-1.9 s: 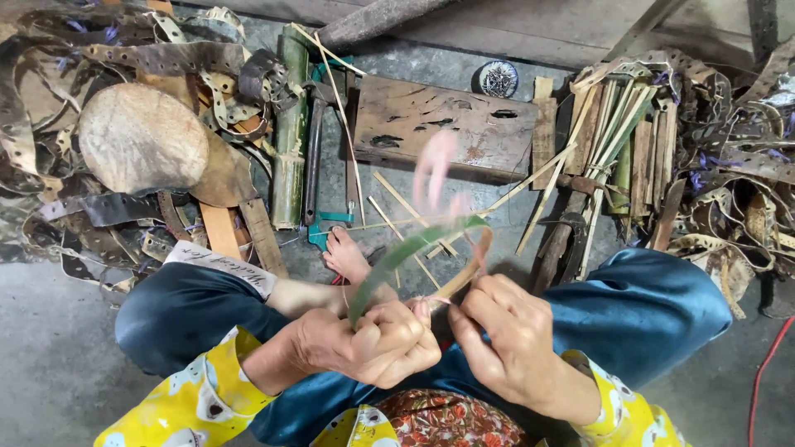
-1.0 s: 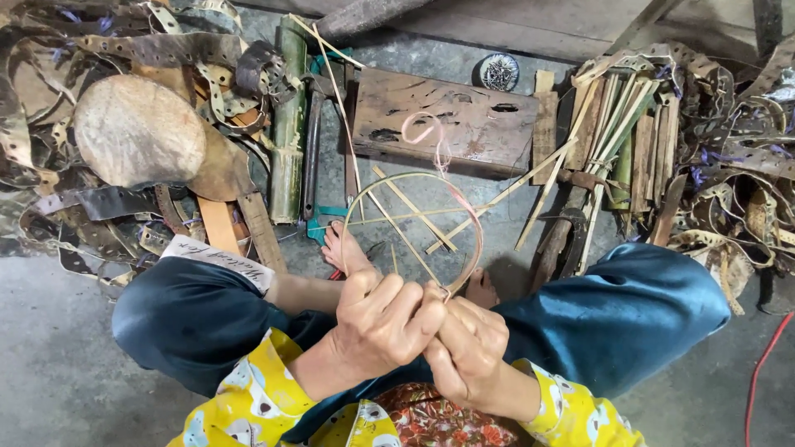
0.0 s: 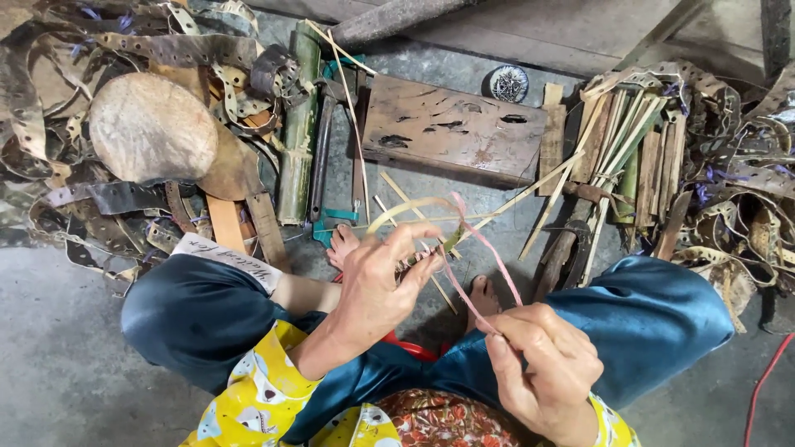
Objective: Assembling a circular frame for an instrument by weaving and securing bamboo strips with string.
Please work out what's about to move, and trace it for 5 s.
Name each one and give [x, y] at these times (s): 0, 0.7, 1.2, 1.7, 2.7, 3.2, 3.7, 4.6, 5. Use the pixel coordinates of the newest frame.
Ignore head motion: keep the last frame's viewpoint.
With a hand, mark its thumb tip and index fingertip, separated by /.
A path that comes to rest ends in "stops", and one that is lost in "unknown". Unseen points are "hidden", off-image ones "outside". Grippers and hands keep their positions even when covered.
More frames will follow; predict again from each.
green bamboo hoop: [416, 233] [452, 277] [476, 326] [472, 332] [471, 337] [485, 334] [482, 338] [476, 313] [469, 344]
pink string: [491, 261] [459, 173] [517, 316] [528, 360] [447, 352] [434, 370] [424, 374] [428, 351] [414, 363]
left hand: [434, 263]/[435, 233] [429, 260]/[433, 254] [435, 268]/[442, 270] [438, 264]/[454, 271] [448, 276]/[465, 257] [455, 280]/[462, 262] [451, 280]/[455, 273] [438, 265]/[449, 260] [445, 279]/[458, 269]
right hand: [492, 333]/[489, 324] [574, 295]/[600, 281] [497, 245]/[489, 202] [502, 249]/[481, 222] [475, 266]/[481, 265] [478, 257]/[486, 268] [469, 269]/[476, 283] [444, 277]/[455, 296] [461, 286]/[459, 296]

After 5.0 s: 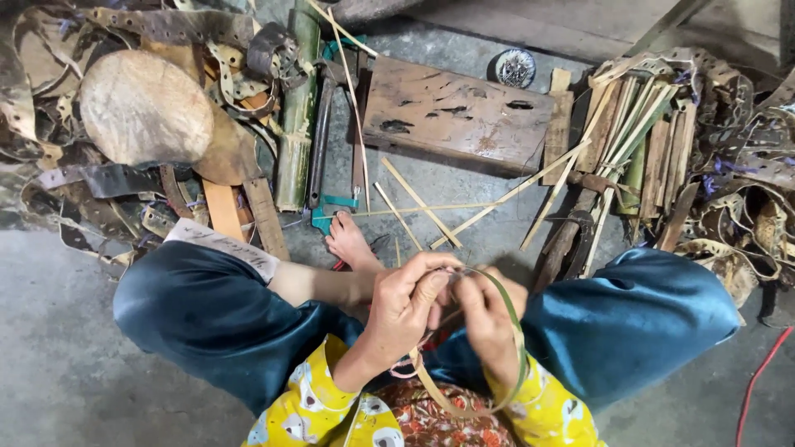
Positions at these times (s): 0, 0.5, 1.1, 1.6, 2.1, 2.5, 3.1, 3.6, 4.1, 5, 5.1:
green bamboo hoop: [468, 341] [482, 341] [473, 326] [484, 356] [488, 373] [486, 377] [488, 345] [482, 338] [450, 264] [450, 271] [450, 271]
pink string: [412, 360] [439, 361] [451, 279] [481, 305] [484, 331] [477, 315] [478, 331] [485, 341] [500, 266] [459, 285] [454, 285]
left hand: [445, 276]/[459, 266] [451, 280]/[463, 265] [453, 290]/[459, 255] [466, 306]/[473, 286] [467, 329]/[472, 317] [471, 312]/[476, 307] [470, 353]/[491, 319] [471, 358]/[490, 297] [465, 319]/[490, 285] [459, 307]/[471, 259] [456, 306]/[468, 256]
right hand: [461, 283]/[459, 292] [478, 275]/[476, 274] [479, 281]/[485, 271] [503, 304]/[499, 287] [500, 320]/[502, 313] [492, 316]/[500, 332] [507, 319]/[494, 326] [507, 322]/[490, 320] [528, 283]/[530, 229] [471, 288]/[487, 280] [474, 286]/[491, 278]

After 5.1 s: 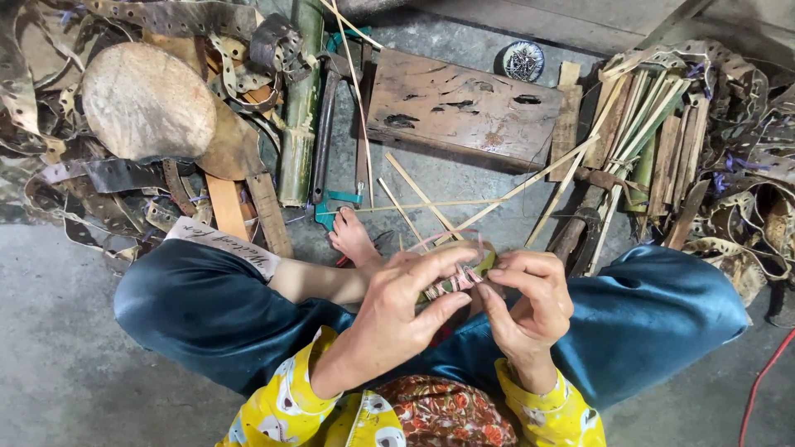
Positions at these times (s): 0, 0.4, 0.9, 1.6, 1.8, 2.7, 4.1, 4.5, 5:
green bamboo hoop: [453, 267] [451, 273] [446, 233] [444, 218] [331, 126] [296, 137] [403, 189] [419, 210] [430, 229]
pink string: [457, 281] [455, 251] [449, 262] [448, 244] [382, 138] [330, 208] [471, 199] [500, 240] [504, 258]
small red drum with white skin: hidden hidden hidden hidden hidden [685, 298] [672, 326] stops
long dark knife: [584, 246] [584, 246] [584, 246] [584, 246] [584, 246] [584, 246] hidden [552, 301] [465, 296]
left hand: [459, 303]/[472, 251] [440, 257]/[446, 237] [454, 270]/[464, 240] [433, 222]/[441, 229] [345, 160]/[353, 173] [272, 145]/[280, 149] [403, 183]/[404, 189] [419, 205]/[417, 216] [427, 229]/[429, 231]
right hand: [478, 282]/[495, 273] [505, 267]/[510, 259] [462, 269]/[473, 250] [466, 247]/[467, 254] [553, 199]/[554, 187] [664, 297]/[679, 291] [634, 383]/[629, 388] [550, 356]/[524, 329] [465, 345]/[467, 232]

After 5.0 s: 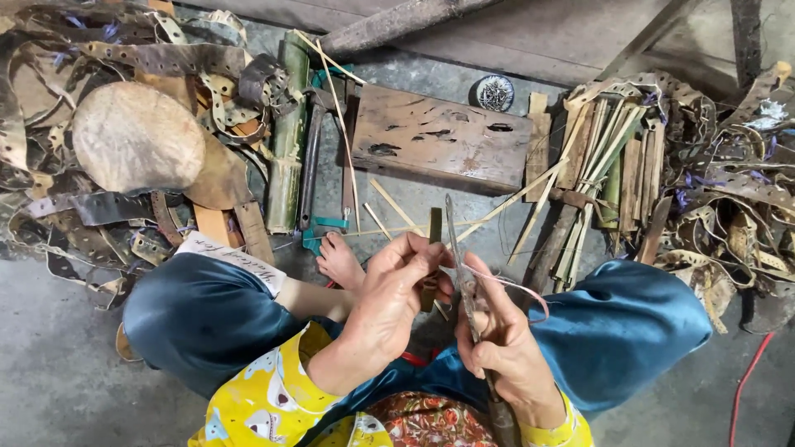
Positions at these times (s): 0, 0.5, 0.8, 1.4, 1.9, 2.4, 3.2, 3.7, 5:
green bamboo hoop: [434, 255] [416, 232] [406, 249] [416, 246] [435, 235] [443, 267] [481, 305] [487, 289] [480, 313]
pink string: [503, 281] [458, 282] [474, 293] [437, 287] [443, 276] [439, 280] [482, 313] [475, 301] [471, 311]
long dark knife: [471, 317] [474, 312] [468, 306] [462, 304] [690, 366] hidden hidden hidden hidden
left hand: [431, 254]/[433, 257] [442, 273]/[438, 273] [448, 298]/[436, 294] [419, 279]/[423, 282] [427, 265]/[429, 262] [424, 262]/[414, 263] [477, 291]/[462, 285] [468, 321]/[469, 291] [468, 325]/[482, 308]
right hand: [470, 364]/[467, 257] [459, 316]/[465, 253] [457, 313]/[461, 258] [445, 281]/[449, 240] [783, 317]/[778, 253] [605, 271]/[625, 270] [518, 330]/[531, 330] [492, 316]/[489, 317] [519, 312]/[505, 314]

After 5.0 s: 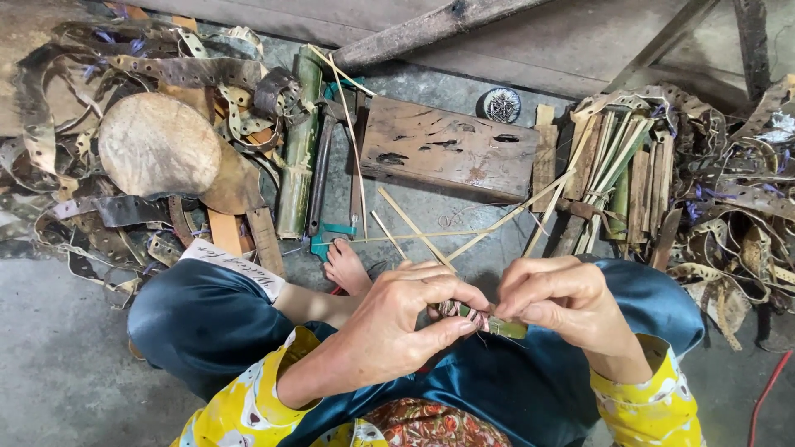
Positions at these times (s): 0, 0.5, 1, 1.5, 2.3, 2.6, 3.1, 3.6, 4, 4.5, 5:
green bamboo hoop: [478, 317] [474, 324] [460, 294] [458, 299] [471, 301] [469, 302] [466, 300] [463, 296] [458, 284] [455, 261] [452, 237]
pink string: [470, 314] [474, 325] [478, 320] [472, 325] [476, 320] [477, 324] [471, 318] [469, 312] [458, 291] [471, 289] [466, 291]
left hand: [466, 328]/[480, 311] [466, 335]/[481, 329] [472, 326]/[480, 316] [465, 323]/[471, 315] [467, 330]/[479, 319] [468, 333]/[480, 324] [464, 328]/[475, 313] [460, 324]/[473, 307] [457, 305]/[469, 280] [465, 302]/[467, 273] [465, 295]/[457, 272]
right hand: [517, 316]/[503, 318] [506, 343]/[515, 335] [512, 328]/[526, 321] [485, 333]/[496, 327] [508, 307]/[509, 312] [498, 314]/[502, 300] [502, 320]/[503, 318] [504, 317]/[492, 315] [479, 321]/[469, 301] [480, 303]/[474, 315] [518, 314]/[500, 292]

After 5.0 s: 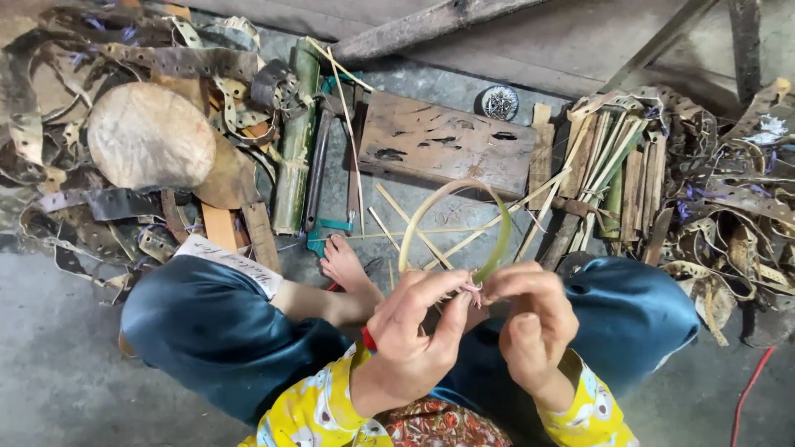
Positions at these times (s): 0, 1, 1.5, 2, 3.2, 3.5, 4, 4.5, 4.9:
green bamboo hoop: [455, 236] [485, 252] [487, 253] [492, 245] [492, 258] [469, 246] [465, 276] [480, 321] [475, 340]
pink string: [468, 291] [454, 268] [456, 276] [467, 281] [467, 294] [473, 288] [468, 283] [483, 262] [479, 273]
left hand: [468, 295]/[461, 273] [458, 280]/[466, 257] [464, 289]/[465, 274] [474, 285]/[470, 280] [464, 287]/[470, 279] [463, 293]/[472, 273] [454, 279]/[457, 253] [462, 303]/[473, 253] [450, 284]/[458, 271]
right hand: [521, 314]/[501, 291] [462, 301]/[465, 305] [465, 299]/[474, 307] [472, 311]/[481, 323] [478, 304]/[485, 306] [492, 291]/[484, 295] [506, 288]/[509, 261] [496, 269]/[494, 252] [504, 266]/[483, 268]

